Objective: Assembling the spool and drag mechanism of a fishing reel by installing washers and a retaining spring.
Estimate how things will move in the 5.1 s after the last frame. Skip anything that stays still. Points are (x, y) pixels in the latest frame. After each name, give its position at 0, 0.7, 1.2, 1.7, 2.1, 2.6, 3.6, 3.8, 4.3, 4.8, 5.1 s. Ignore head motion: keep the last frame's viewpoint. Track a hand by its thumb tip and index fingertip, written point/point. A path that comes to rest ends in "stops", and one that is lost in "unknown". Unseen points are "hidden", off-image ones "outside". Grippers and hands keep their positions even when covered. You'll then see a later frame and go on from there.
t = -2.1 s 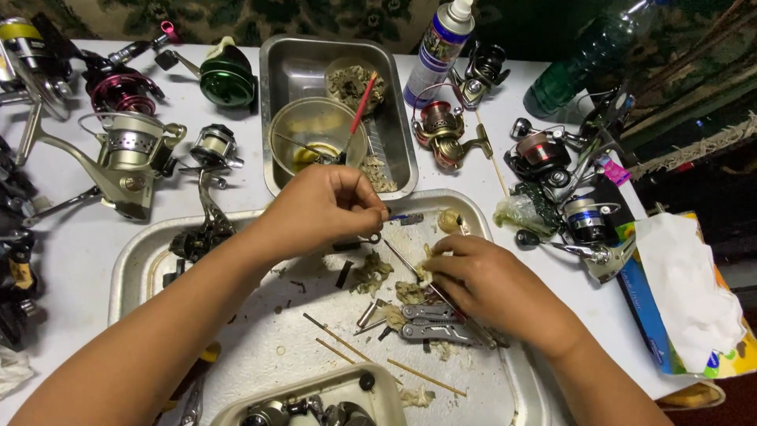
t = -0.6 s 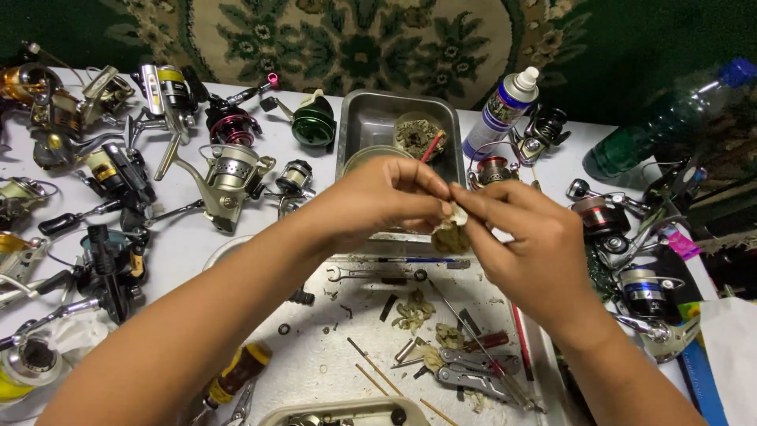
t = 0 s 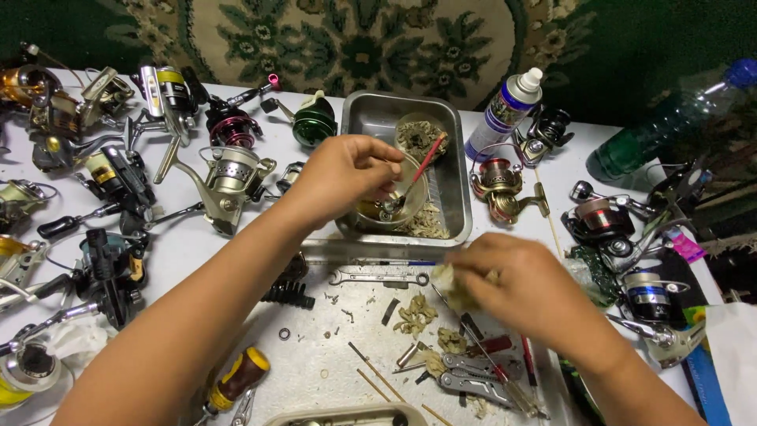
red-handled brush: (420, 169) (414, 152) (412, 167) (430, 174) (430, 183) (432, 185) (442, 178) (440, 181) (420, 193) (418, 194) (422, 188)
small metal ring bearing: (393, 189) (373, 162) (377, 164) (383, 174) stops
left hand: (398, 170)/(402, 163) (371, 155)/(374, 144) (375, 168)/(378, 154) (380, 180)/(386, 164) (381, 183)/(386, 167) (384, 184)/(388, 168) (383, 183)/(389, 168) (381, 179)/(388, 168) (385, 182)/(391, 172) (383, 176)/(388, 165) (385, 184)/(388, 166)
right hand: (461, 273)/(441, 266) (408, 162)/(404, 155) (406, 177)/(399, 173) (422, 178)/(418, 172) (424, 188)/(421, 187) (430, 191)/(421, 192) (439, 184)/(434, 181) (430, 187)/(425, 183) (410, 199)/(406, 196) (403, 200)/(399, 195) (412, 196)/(408, 190)

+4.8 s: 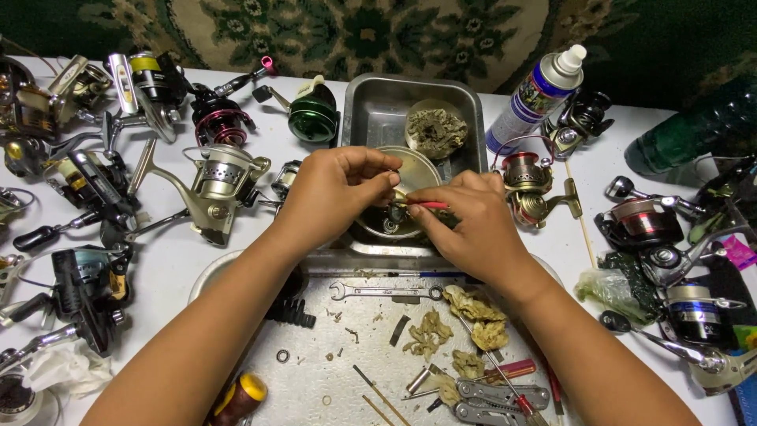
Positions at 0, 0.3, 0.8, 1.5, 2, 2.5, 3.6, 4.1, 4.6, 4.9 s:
red-handled brush: (433, 205) (437, 197) (455, 197) (448, 198) (452, 194) (448, 201) (453, 209) (449, 204) stops
right hand: (415, 208)/(410, 202) (426, 203)/(421, 196) (447, 196)/(443, 191) (439, 199)/(436, 194) (446, 192)/(441, 187) (439, 202)/(436, 197) (446, 212)/(441, 206) (437, 203)/(434, 198) (439, 210)/(434, 204) (437, 211)/(432, 206)

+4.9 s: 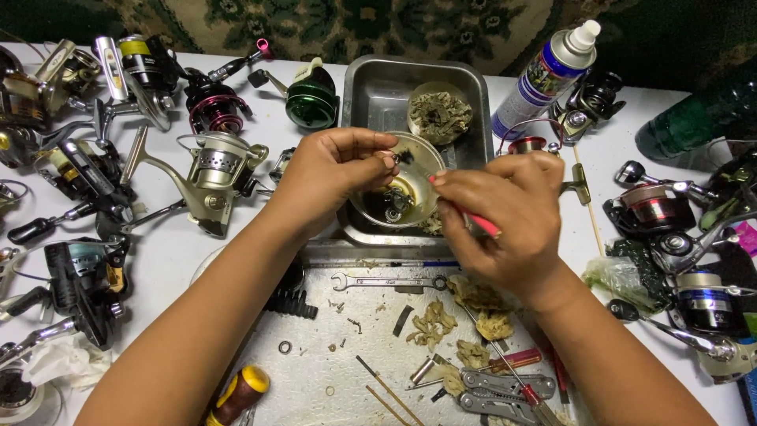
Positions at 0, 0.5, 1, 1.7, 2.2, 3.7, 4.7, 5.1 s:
red-handled brush: (452, 194) (451, 193) (458, 186) (448, 199) (462, 191) (433, 193) (460, 188) (459, 191)
right hand: (442, 198)/(437, 193) (441, 192)/(438, 184) (449, 186)/(446, 179) (432, 204)/(436, 194) (453, 195)/(459, 181) (426, 195)/(425, 194) (451, 187)/(448, 181) (449, 189)/(448, 185)

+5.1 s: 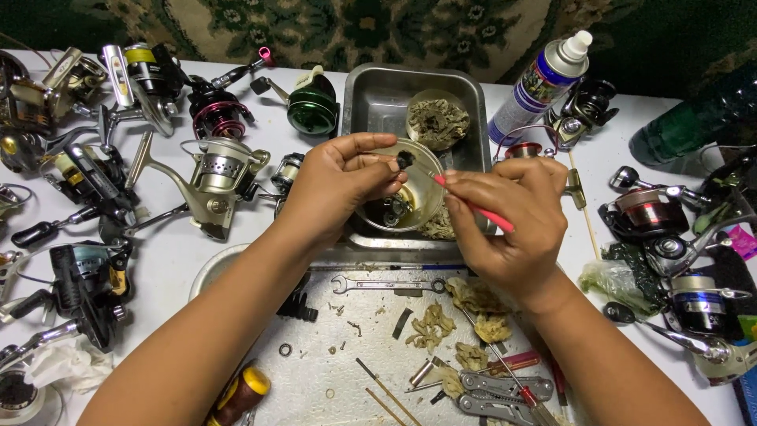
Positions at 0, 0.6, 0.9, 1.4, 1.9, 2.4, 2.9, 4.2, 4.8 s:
red-handled brush: (458, 194) (460, 193) (459, 198) (460, 196) (456, 208) (455, 199) (459, 193) (475, 182) (453, 201)
small metal ring bearing: (400, 164) (401, 166) (398, 167) (401, 166) (400, 165) (399, 163) (414, 172) (396, 154) (402, 159)
left hand: (399, 171)/(395, 142) (395, 170)/(397, 145) (393, 168)/(395, 142) (397, 169)/(397, 145) (397, 171)/(396, 146) (398, 165)/(395, 145) (412, 181)/(414, 150) (390, 162)/(386, 132) (402, 163)/(391, 138)
right hand: (448, 193)/(447, 189) (448, 194)/(450, 185) (448, 199)/(452, 191) (447, 195)/(451, 189) (443, 210)/(442, 201) (443, 206)/(444, 196) (432, 183)/(430, 173) (461, 178)/(456, 170) (436, 204)/(436, 196)

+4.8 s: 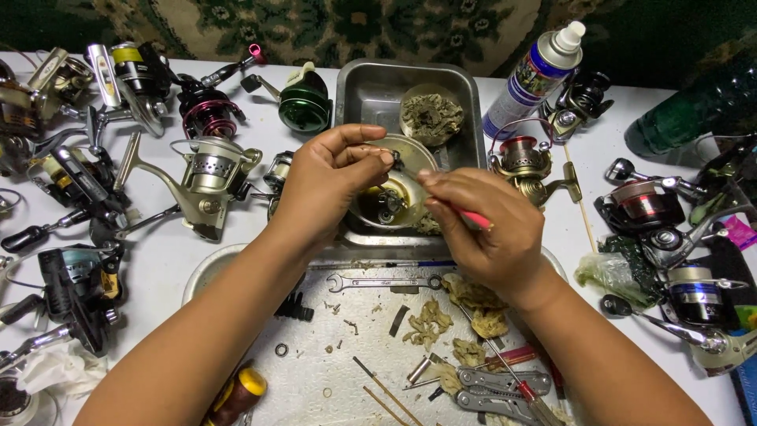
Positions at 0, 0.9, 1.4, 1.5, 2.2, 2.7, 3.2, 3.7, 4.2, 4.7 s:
red-handled brush: (442, 198) (440, 174) (427, 185) stops
small metal ring bearing: (394, 156) (400, 164) (400, 175) (402, 171) hidden hidden (395, 164) (402, 162) (403, 160) (399, 179)
left hand: (394, 160)/(383, 135) (395, 170)/(402, 154) (399, 180)/(401, 140) (404, 184)/(407, 141) (402, 178)/(404, 129) (411, 176)/(408, 126) (394, 156)/(392, 122) (417, 186)/(416, 137) (419, 179)/(412, 135) (398, 173)/(394, 129)
right hand: (428, 200)/(428, 192) (432, 175)/(441, 156) (428, 185)/(418, 165) (413, 189)/(403, 177) (406, 186)/(401, 174) (410, 191)/(397, 169) (414, 196)/(394, 173) (411, 200)/(396, 163) (408, 200)/(399, 165) (434, 206)/(407, 211)

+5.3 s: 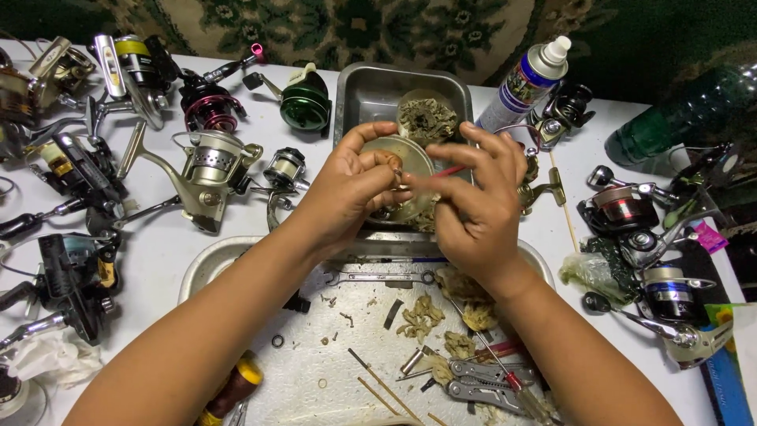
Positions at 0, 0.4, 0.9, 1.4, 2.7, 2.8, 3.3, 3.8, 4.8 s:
crumpled stained tissue: (470, 302) (470, 302) (470, 302) (470, 302) (399, 201) (416, 188) (397, 214) (428, 115) (414, 118)
small metal ring bearing: (399, 178) (401, 175) (401, 176) (404, 179) hidden hidden hidden (384, 161) (382, 147)
left hand: (401, 170)/(394, 130) (406, 180)/(402, 135) (405, 178)/(398, 133) (403, 181)/(405, 136) (416, 219)/(417, 216) (416, 235)/(426, 235) (426, 242)/(422, 238) (383, 175)/(373, 143) (392, 150)/(374, 116)
right hand: (447, 190)/(412, 182) (435, 191)/(404, 184) (434, 187)/(401, 182) (462, 179)/(438, 160) (429, 208)/(401, 197) (432, 195)/(423, 175) (432, 207)/(399, 204) (459, 120)/(429, 93) (417, 122)/(413, 106)

